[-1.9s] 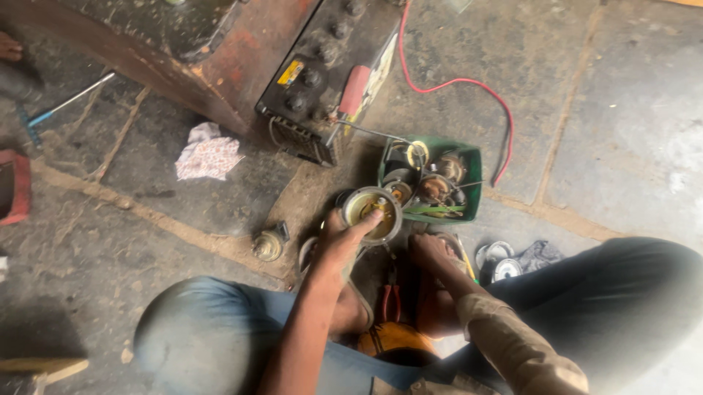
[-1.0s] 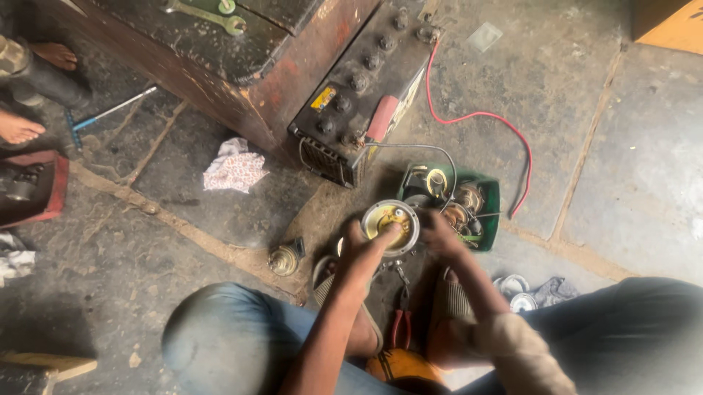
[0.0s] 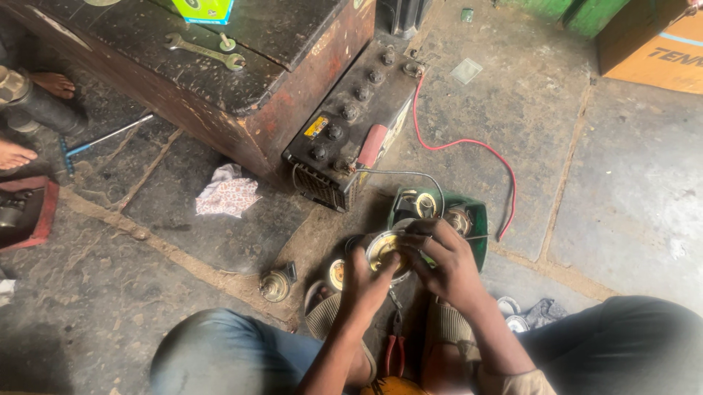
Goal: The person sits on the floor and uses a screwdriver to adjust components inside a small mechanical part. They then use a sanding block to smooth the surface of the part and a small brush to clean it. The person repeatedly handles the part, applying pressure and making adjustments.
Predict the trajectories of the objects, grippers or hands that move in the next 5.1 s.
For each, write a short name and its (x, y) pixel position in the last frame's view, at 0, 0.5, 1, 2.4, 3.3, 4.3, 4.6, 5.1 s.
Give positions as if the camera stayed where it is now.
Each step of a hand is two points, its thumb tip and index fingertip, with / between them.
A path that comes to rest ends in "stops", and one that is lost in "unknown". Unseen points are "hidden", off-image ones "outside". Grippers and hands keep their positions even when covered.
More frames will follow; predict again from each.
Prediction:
left hand: (396, 253)/(378, 252) (397, 264)/(375, 255) stops
right hand: (407, 256)/(405, 237) (414, 270)/(407, 248) (427, 272)/(411, 251) (411, 272)/(401, 249) stops

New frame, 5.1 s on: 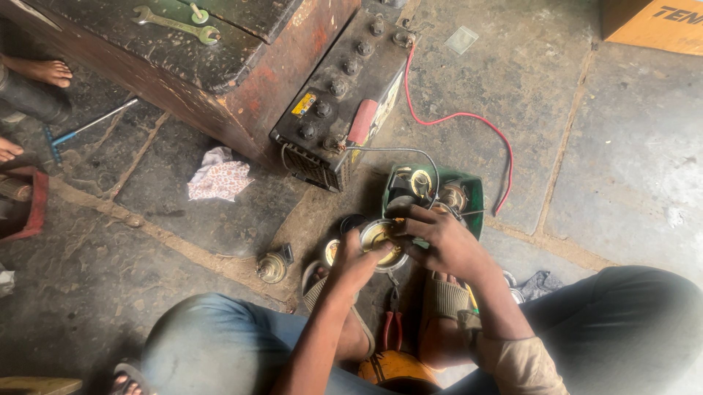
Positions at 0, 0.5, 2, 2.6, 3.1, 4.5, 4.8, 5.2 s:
round metal housing with yellow interior: (383, 245) (383, 244) (379, 243) (380, 244) (380, 243) (345, 230) (340, 225) (333, 224)
left hand: (390, 246)/(370, 233) (389, 245)/(371, 234) (386, 246)/(366, 235) (386, 245)/(369, 237) (386, 244)/(369, 235) (349, 224)/(339, 216) (343, 217)/(338, 209) (336, 216)/(329, 207)
right hand: (406, 248)/(395, 231) (408, 249)/(395, 231) (405, 253)/(396, 230) (402, 250)/(399, 234) (403, 250)/(400, 233) (400, 254)/(408, 251) (374, 240)/(369, 237) (419, 237)/(417, 224)

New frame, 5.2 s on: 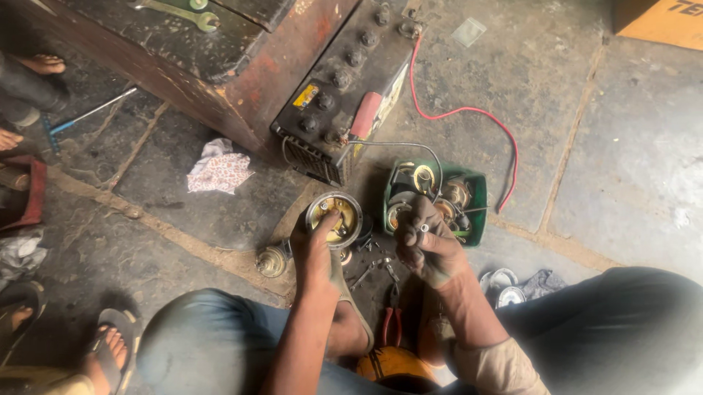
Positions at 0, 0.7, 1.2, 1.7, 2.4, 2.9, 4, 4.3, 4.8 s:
round metal housing with yellow interior: (334, 219) (341, 221) (354, 220) (379, 232) (368, 231) (360, 224) (355, 225) (364, 230) (364, 235)
small flat metal contact strip: hidden hidden hidden hidden hidden hidden hidden (418, 189) (432, 209)
small silver nut: (424, 228) (388, 244) hidden hidden hidden (372, 237) (366, 237) (373, 243) (373, 249)
left hand: (337, 212)/(330, 202) (343, 216)/(335, 207) (354, 214)/(327, 210) (377, 230)/(339, 216) (369, 225)/(351, 225) (360, 219)/(339, 217) (357, 218)/(337, 220) (366, 220)/(339, 221) (369, 227)/(348, 225)
right hand: (422, 235)/(419, 221) (394, 249)/(380, 237) (374, 248)/(372, 233) (390, 255)/(384, 238) (378, 251)/(383, 237) (386, 256)/(392, 264) (371, 257)/(371, 240) (413, 199)/(420, 187) (428, 231)/(440, 196)

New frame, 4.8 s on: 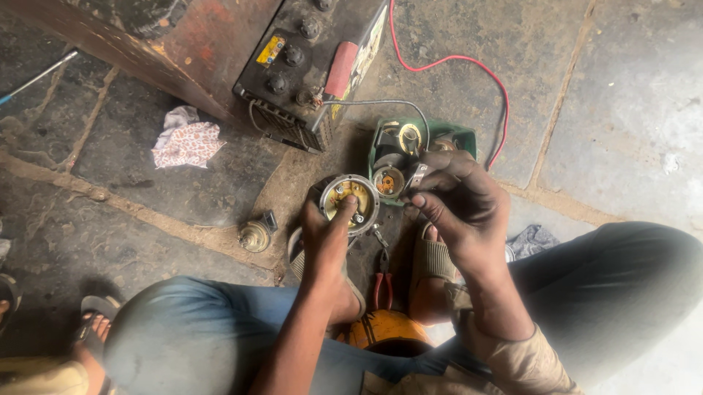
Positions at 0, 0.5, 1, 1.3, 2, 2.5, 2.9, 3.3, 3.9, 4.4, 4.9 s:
round metal housing with yellow interior: (349, 204) (351, 204) (354, 206) (359, 205) (358, 148) (354, 152) (352, 152) stops
small flat metal contact strip: (418, 176) (419, 176) (420, 176) (421, 158) hidden hidden hidden hidden hidden hidden hidden
left hand: (354, 196)/(332, 194) (354, 197)/(336, 194) (356, 199)/(337, 196) (365, 197)/(338, 178) (356, 148)/(340, 89) (356, 149)/(337, 97) (350, 150)/(339, 101) (346, 146)/(342, 105) stops
right hand: (415, 200)/(426, 161) (416, 200)/(425, 162) (418, 198)/(427, 160) (421, 174)/(428, 154) (363, 84)/(353, 73) (362, 93)/(349, 83) (360, 99)/(349, 86) (361, 99)/(348, 88) (361, 94)/(352, 86) (358, 97)/(350, 94) (364, 91)/(353, 82)

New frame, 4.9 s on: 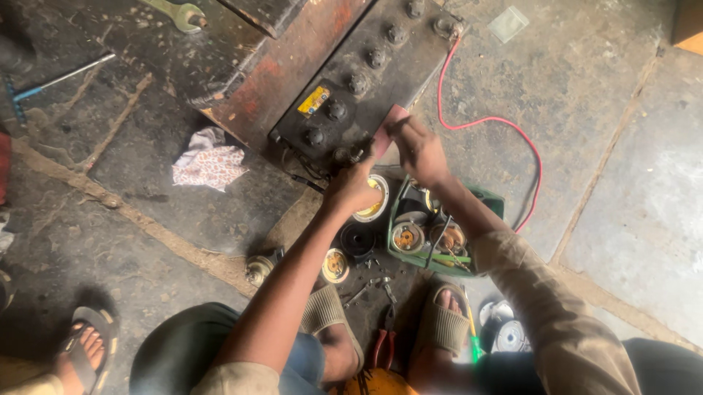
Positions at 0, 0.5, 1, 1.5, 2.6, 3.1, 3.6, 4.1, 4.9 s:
round metal housing with yellow interior: (369, 197) (369, 198) (369, 196) (367, 195) (367, 192) (366, 193) (369, 192) (367, 191) (383, 247)
pink sanding block: (388, 128) (389, 126) (388, 128) (387, 127) (386, 126) (385, 126) (386, 128) (387, 126) (401, 179)
small flat metal contact strip: hidden hidden (406, 123) (393, 142) hidden hidden hidden hidden hidden
left hand: (371, 196)/(372, 153) (370, 196)/(371, 153) (370, 195)/(370, 145) (366, 193)/(368, 151) (370, 189)/(369, 140) (367, 190)/(367, 142) (373, 188)/(368, 137) (373, 186)/(369, 139) (390, 246)/(394, 231)
right hand: (397, 143)/(387, 133) (396, 141)/(389, 135) (410, 132)/(406, 126) (403, 133)/(400, 126) (395, 145)/(384, 135) (398, 143)/(383, 134) (396, 135)/(382, 132) (401, 136)/(387, 125) (436, 264)/(435, 244)

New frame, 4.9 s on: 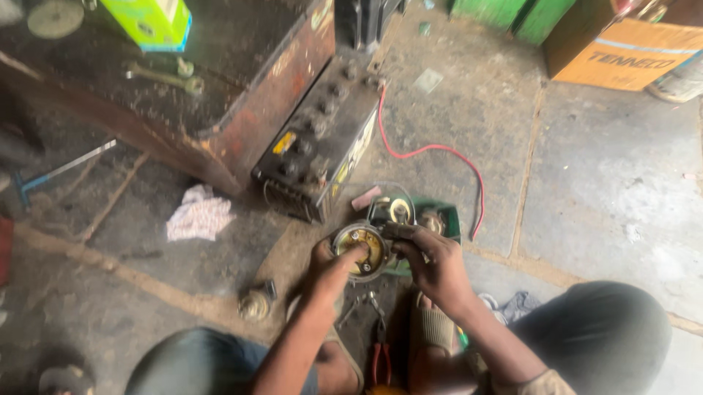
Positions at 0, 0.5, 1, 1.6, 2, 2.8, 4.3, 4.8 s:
round metal housing with yellow interior: (359, 251) (368, 268) (373, 268) (364, 275) (366, 276) (364, 278) (351, 258) (343, 253)
left hand: (364, 247)/(366, 237) (370, 263)/(355, 249) (377, 263)/(361, 248) (364, 263)/(361, 255) (365, 262)/(369, 247) (366, 264)/(370, 255) (355, 241)/(352, 229) (344, 241)/(344, 225)
right hand: (401, 248)/(397, 232) (398, 286)/(388, 266) (400, 290)/(393, 273) (392, 294)/(379, 280) (393, 289)/(379, 272) (397, 299)/(386, 284) (371, 305)/(358, 291) (380, 225)/(379, 219)

